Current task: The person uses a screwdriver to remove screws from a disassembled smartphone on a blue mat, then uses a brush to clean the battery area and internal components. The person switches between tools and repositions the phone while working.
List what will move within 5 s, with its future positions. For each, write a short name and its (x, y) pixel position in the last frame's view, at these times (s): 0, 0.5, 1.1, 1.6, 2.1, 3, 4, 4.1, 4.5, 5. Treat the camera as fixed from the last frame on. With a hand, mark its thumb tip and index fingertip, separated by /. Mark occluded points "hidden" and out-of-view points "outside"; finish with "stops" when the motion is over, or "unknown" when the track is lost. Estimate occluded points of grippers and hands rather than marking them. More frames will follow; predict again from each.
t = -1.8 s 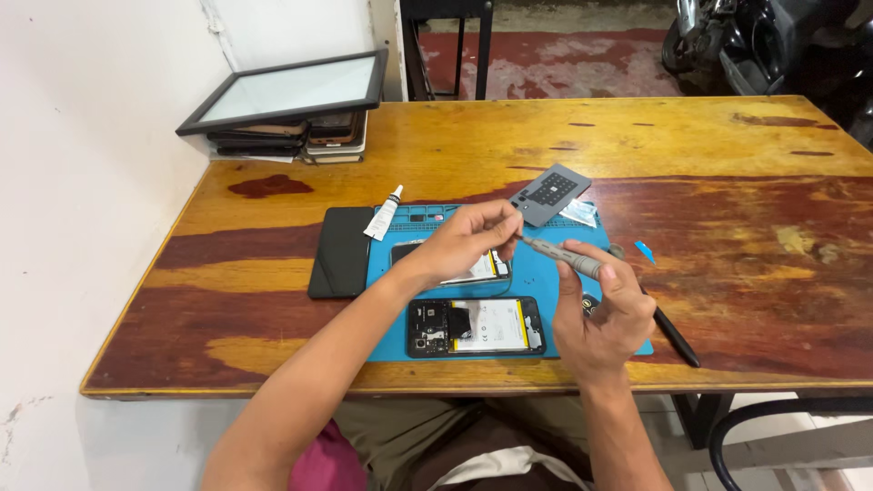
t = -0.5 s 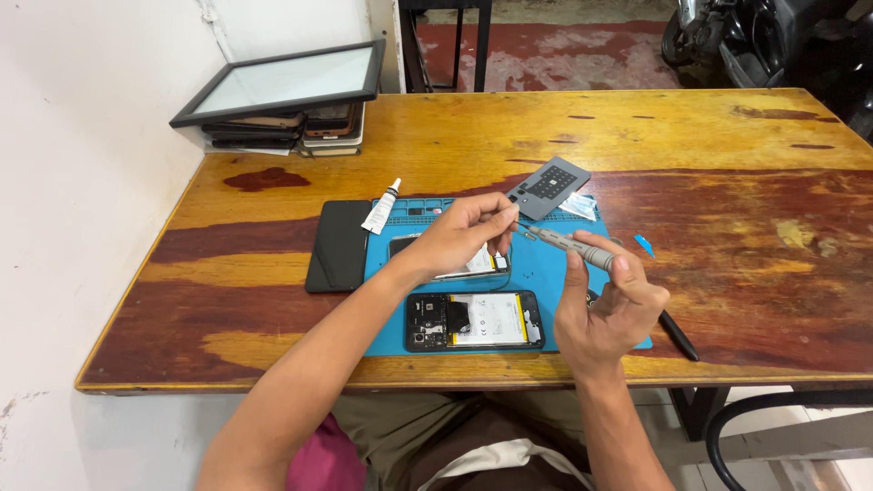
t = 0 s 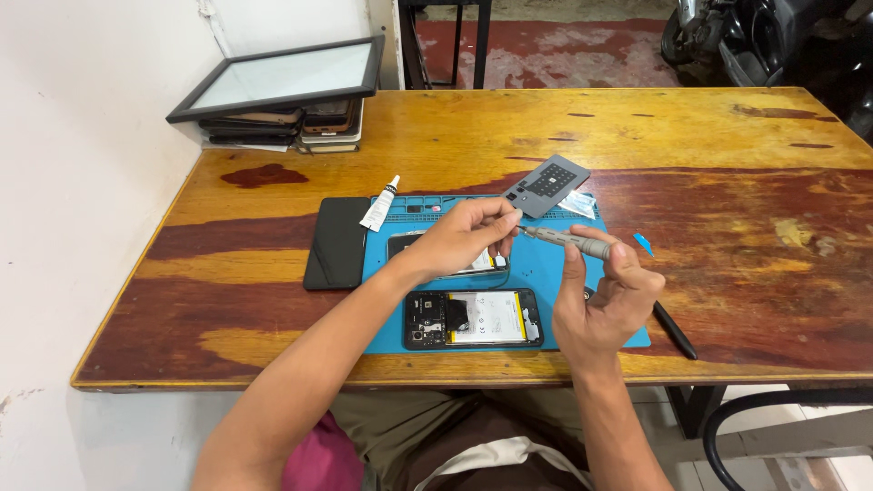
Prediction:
gray precision screwdriver: (570, 241) (515, 266) (439, 295) (431, 302) (417, 309) (517, 291) (574, 273) (586, 274) (563, 343) (554, 330)
opened black smartphone with exposed battery: (472, 319) (472, 319) (472, 319) (472, 319) (472, 319) (472, 319) (472, 319) (472, 319) (472, 337) (468, 312)
left hand: (517, 217)/(514, 239) (502, 207)/(495, 220) (499, 230)/(491, 226) (502, 229)/(492, 226) (508, 243)/(500, 233) (521, 283)/(516, 275) (510, 249)/(503, 241) (510, 249)/(503, 242) (510, 248)/(502, 242) (506, 235)/(500, 229)
right hand: (570, 248)/(610, 252) (519, 274)/(549, 246) (444, 303)/(442, 264) (437, 308)/(433, 277) (421, 333)/(416, 291) (510, 309)/(548, 266) (567, 284)/(604, 241) (577, 282)/(617, 245) (555, 364)/(584, 320) (551, 344)/(572, 317)

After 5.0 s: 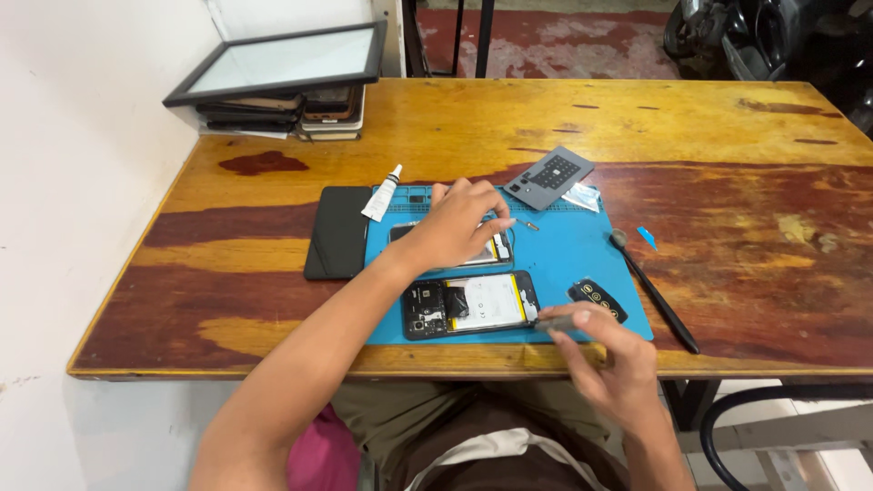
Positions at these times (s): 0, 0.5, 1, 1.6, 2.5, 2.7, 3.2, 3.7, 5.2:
gray precision screwdriver: (557, 323) (615, 289) (618, 289) (613, 286) (551, 265) (441, 257) (434, 248) (425, 251) (548, 273)
opened black smartphone with exposed battery: (471, 304) (470, 301) (470, 301) (470, 301) (470, 301) (470, 301) (470, 301) (470, 301) (480, 322)
left hand: (509, 228)/(503, 222) (544, 236)/(534, 255) (550, 242)/(536, 265) (549, 241)/(534, 267) (507, 177)/(518, 206) (468, 154)/(456, 177) (455, 142)/(449, 164) (460, 146)/(443, 171) (481, 214)/(471, 208)
right hand: (553, 338)/(576, 311) (597, 288)/(662, 302) (604, 287)/(659, 307) (600, 288)/(653, 306) (546, 279)/(594, 249) (442, 271)/(452, 236) (436, 256)/(442, 221) (429, 265)/(431, 227) (546, 292)/(532, 237)

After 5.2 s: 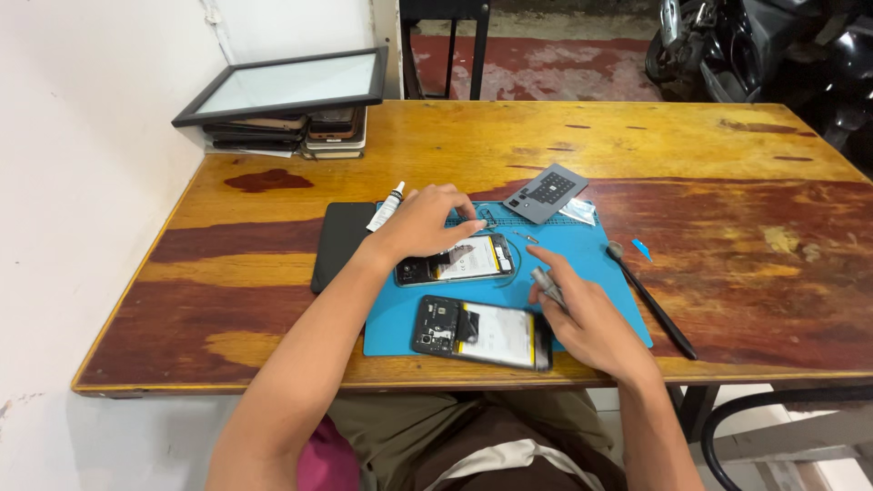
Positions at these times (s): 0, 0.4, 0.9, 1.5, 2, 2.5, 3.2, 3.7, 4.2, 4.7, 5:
gray precision screwdriver: (547, 285) (544, 325) (617, 286) (625, 276) (595, 252) (580, 250) (581, 246) (575, 244) (473, 269) (467, 268) (453, 272)
opened black smartphone with exposed battery: (482, 334) (483, 342) (500, 319) stops
left hand: (480, 228)/(470, 223) (480, 231)/(471, 225) (526, 286)/(522, 271) (529, 248)/(516, 246) (515, 226)/(510, 236) (518, 218)/(518, 238) (521, 220)/(521, 241) (508, 204)/(524, 239) (476, 189)/(470, 209) (481, 196)/(470, 212) (482, 200)/(465, 215)
right hand: (546, 303)/(531, 249) (519, 393)/(527, 292) (599, 289)/(607, 256) (612, 277)/(636, 258) (590, 253)/(644, 250) (578, 256)/(620, 253) (577, 252)/(615, 248) (573, 248)/(610, 238) (474, 274)/(482, 250) (464, 279)/(466, 246) (449, 298)/(445, 250)

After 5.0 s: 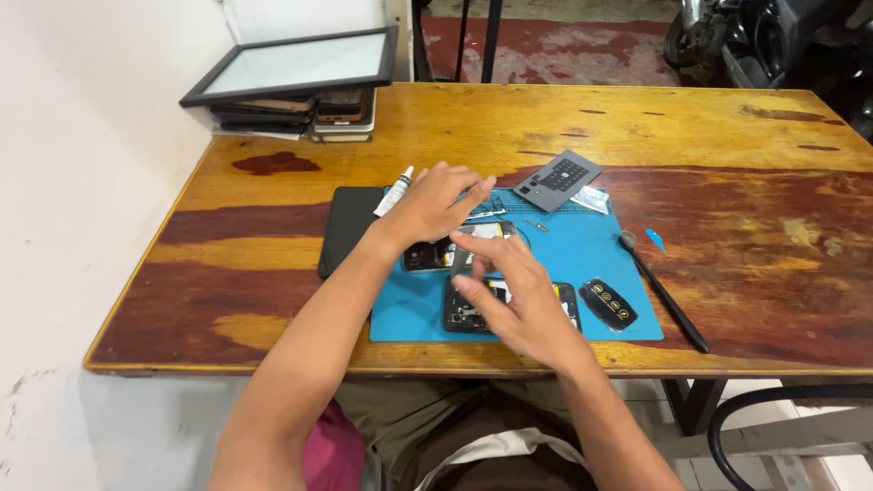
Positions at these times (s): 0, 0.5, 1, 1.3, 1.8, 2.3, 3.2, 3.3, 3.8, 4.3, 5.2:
gray precision screwdriver: (461, 259) (486, 259) (512, 259) (528, 259) (581, 247) (579, 248) (577, 246) (574, 245) (483, 282) (472, 285) (453, 291)
left hand: (492, 186)/(473, 201) (526, 272)/(526, 259) (528, 279)/(527, 270) (522, 235)/(510, 228) (521, 220)/(519, 228) (524, 218)/(513, 244) (527, 218)/(514, 244) (527, 220)/(514, 245) (520, 204)/(520, 231) (519, 211)/(510, 233) (524, 255)/(516, 249)
right hand: (456, 285)/(453, 237) (431, 292)/(433, 247) (435, 294)/(430, 260) (523, 271)/(553, 242) (578, 258)/(625, 246) (577, 262)/(621, 255) (574, 257)/(613, 247) (571, 257)/(609, 243) (487, 291)/(513, 260) (468, 295)/(485, 268) (446, 313)/(456, 271)

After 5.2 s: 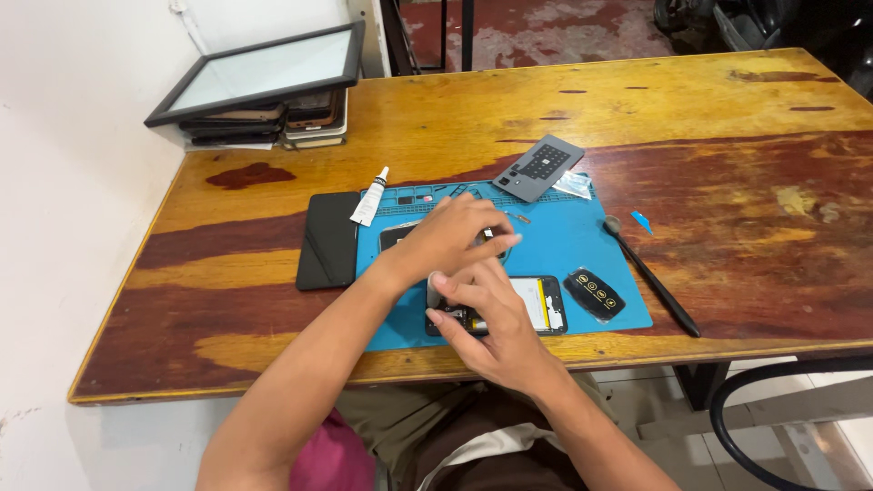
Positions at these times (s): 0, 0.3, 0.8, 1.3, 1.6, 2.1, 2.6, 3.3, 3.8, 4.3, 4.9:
gray precision screwdriver: (435, 293) (438, 289) (442, 286) (443, 287) (443, 289) (476, 284) (614, 244) (609, 239) (589, 239) stops
left hand: (511, 248)/(503, 241) (508, 245)/(500, 239) (509, 242)/(499, 238) (512, 243)/(500, 238) (512, 244)/(500, 237) (508, 245)/(499, 238) (507, 244)/(499, 240) (520, 282)/(527, 255) (525, 286)/(523, 270) (526, 281)/(519, 270) (507, 240)/(539, 214)
right hand: (432, 315)/(435, 274) (443, 303)/(441, 270) (450, 297)/(447, 268) (454, 300)/(451, 271) (440, 309)/(452, 273) (478, 296)/(501, 267) (607, 250)/(642, 222) (607, 246)/(654, 219) (587, 244)/(635, 221) (584, 249)/(634, 226) (579, 250)/(628, 221)

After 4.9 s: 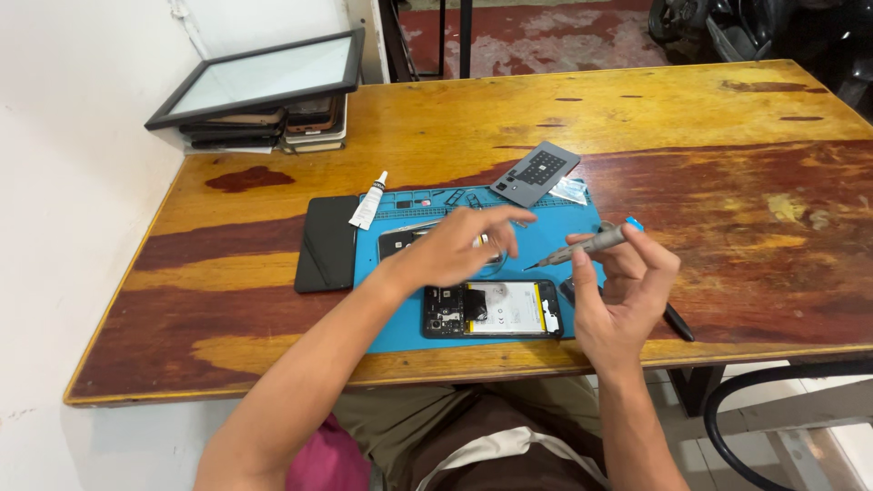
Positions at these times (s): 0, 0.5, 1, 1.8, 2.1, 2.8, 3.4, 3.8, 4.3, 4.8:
gray precision screwdriver: (584, 245) (473, 291) (466, 295) (457, 303) (462, 302) (454, 301) (506, 296) (606, 263) (600, 268) (600, 268)
black long-handled brush: (674, 318) (674, 318) (674, 318) (674, 318) (674, 318) (674, 318) (674, 318) (674, 318) (645, 280) (615, 333)
left hand: (504, 244)/(535, 219) (490, 203)/(498, 218) (493, 208)/(498, 224) (494, 209)/(496, 226) (494, 210)/(496, 226) (494, 211)/(494, 225) (496, 221)/(490, 226) (478, 217)/(462, 210) (467, 214)/(448, 210) (478, 217)/(462, 223)
right hand: (574, 255)/(622, 227) (468, 308)/(480, 272) (465, 309)/(472, 275) (472, 320)/(467, 285) (476, 314)/(466, 282) (449, 326)/(454, 289) (498, 313)/(517, 279) (602, 266)/(601, 241) (652, 296)/(671, 279) (641, 326)/(654, 330)

